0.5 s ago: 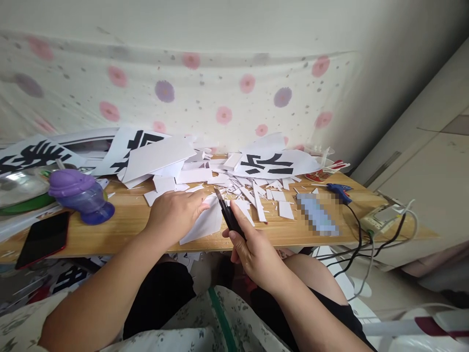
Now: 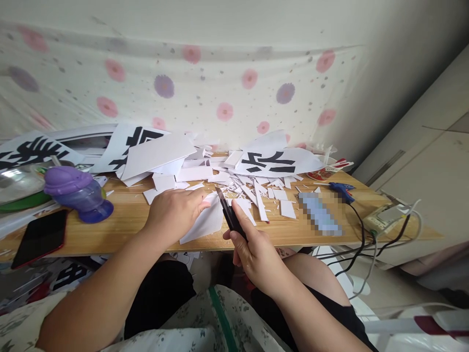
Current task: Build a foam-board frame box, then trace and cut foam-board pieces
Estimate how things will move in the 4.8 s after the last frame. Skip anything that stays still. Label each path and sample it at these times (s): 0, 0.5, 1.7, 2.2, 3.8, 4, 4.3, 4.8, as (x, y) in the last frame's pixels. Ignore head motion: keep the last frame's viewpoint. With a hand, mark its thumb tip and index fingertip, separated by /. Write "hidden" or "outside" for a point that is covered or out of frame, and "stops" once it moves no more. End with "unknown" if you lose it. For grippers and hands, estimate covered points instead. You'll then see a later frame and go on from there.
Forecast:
black utility knife: (231, 217) (231, 217) (224, 216) (221, 241) (230, 210) (240, 199) (253, 192) (287, 210)
rectangular white foam-board piece: (204, 221) (204, 221) (203, 221) (198, 219) hidden hidden (213, 223) (218, 224)
right hand: (232, 235)/(232, 201) (232, 235)/(232, 202) (237, 248)/(230, 210) (231, 258)/(227, 231) (221, 213)/(222, 206) (234, 203)/(234, 196) (246, 189)/(243, 175) (265, 203)/(272, 197)

